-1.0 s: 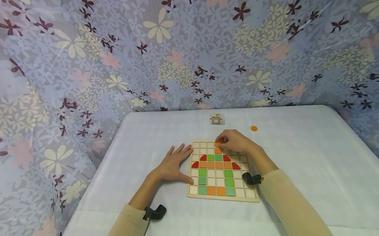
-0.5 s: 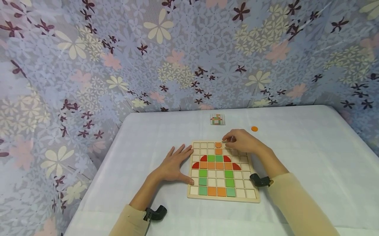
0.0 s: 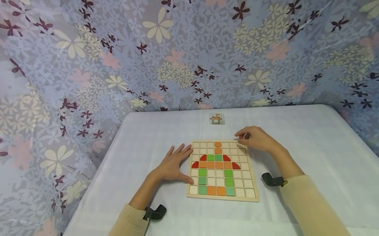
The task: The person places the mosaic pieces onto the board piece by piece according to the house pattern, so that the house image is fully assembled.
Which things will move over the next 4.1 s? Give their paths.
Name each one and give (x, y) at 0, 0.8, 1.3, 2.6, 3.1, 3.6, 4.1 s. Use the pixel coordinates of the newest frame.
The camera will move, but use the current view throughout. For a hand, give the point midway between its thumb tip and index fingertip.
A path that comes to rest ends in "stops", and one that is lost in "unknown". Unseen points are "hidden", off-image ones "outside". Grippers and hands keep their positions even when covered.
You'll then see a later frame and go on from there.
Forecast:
orange round mosaic piece: hidden hidden (255, 128) (251, 132) (245, 136) (236, 139) (230, 141)
right hand: (241, 138) (256, 131) (258, 127) (255, 132) (249, 136) (241, 139) (234, 141)

